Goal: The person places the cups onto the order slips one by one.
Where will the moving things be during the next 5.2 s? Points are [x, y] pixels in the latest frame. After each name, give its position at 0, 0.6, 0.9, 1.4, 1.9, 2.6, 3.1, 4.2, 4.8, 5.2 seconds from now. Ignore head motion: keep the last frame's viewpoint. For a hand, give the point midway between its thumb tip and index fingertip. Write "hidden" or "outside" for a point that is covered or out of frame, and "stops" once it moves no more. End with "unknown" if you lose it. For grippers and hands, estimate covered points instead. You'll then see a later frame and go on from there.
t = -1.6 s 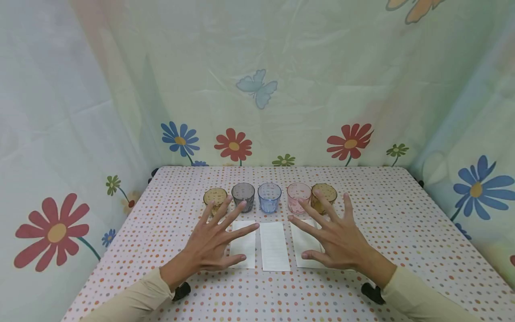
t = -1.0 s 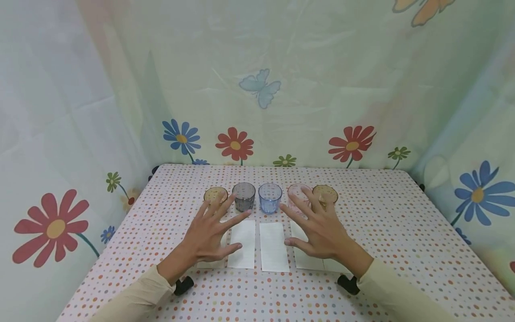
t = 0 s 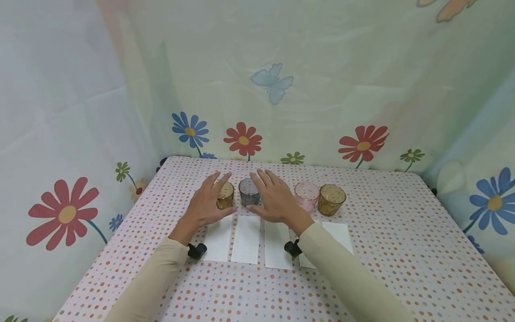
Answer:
amber glass cup: [225, 195] [225, 195] [225, 195] [222, 195] [214, 197] [215, 216] [213, 224] stops
left hand: [244, 192] [242, 189] [241, 188] [238, 190] [231, 192] [233, 211] [232, 221] stops

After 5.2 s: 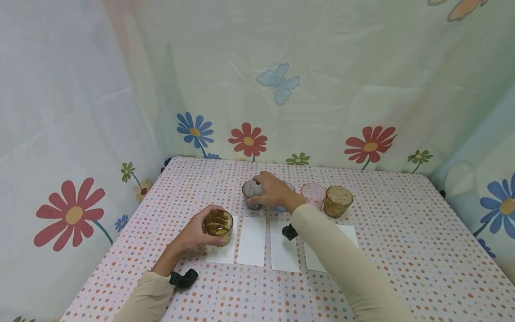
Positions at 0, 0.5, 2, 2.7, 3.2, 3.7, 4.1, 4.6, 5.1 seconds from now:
gray glass cup: [253, 194] [254, 195] [249, 208] [249, 223] [250, 227] stops
right hand: [262, 189] [263, 190] [257, 204] [258, 220] [258, 224] [259, 225] [259, 225] [265, 210] [285, 192]

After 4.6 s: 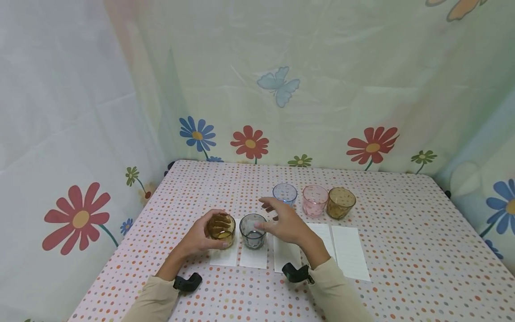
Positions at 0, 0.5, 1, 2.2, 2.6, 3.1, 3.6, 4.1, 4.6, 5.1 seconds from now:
blue glass cup: [285, 196] [285, 196] [283, 197] [281, 200] [283, 202] [289, 212] [289, 225] [287, 232] stops
right hand: [267, 212] [287, 194] [293, 191] [293, 197] [294, 200] [298, 210] [299, 223] [296, 232] [295, 232] [302, 227]

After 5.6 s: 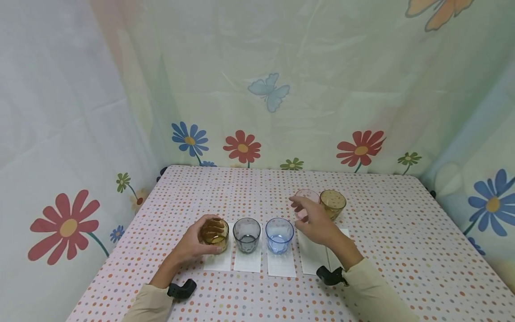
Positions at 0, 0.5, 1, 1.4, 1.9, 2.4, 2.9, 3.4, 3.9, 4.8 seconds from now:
pink glass cup: [307, 200] [307, 200] [305, 202] [304, 202] [302, 199] [301, 196] [303, 200] [308, 212] [313, 226] [315, 237]
right hand: [304, 210] [312, 194] [315, 194] [316, 198] [311, 195] [308, 192] [310, 197] [314, 208] [319, 221] [323, 233]

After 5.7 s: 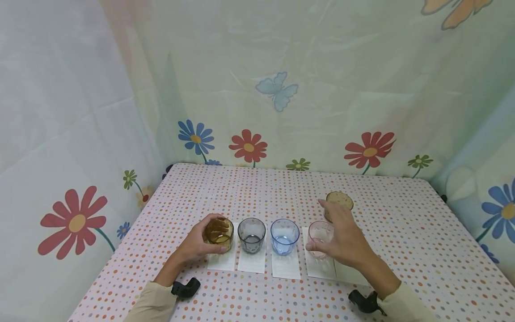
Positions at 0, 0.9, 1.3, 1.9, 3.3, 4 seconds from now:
amber glass cup: [340, 203] [340, 203] [337, 206] [336, 206] [339, 206] [347, 213]
right hand: [324, 224] [334, 200] [343, 192] [343, 193] [342, 200] [350, 207]

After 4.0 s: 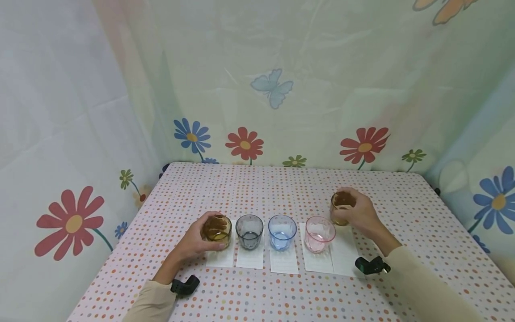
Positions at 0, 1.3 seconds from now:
amber glass cup: [343, 207] [351, 233]
right hand: [346, 202] [351, 230]

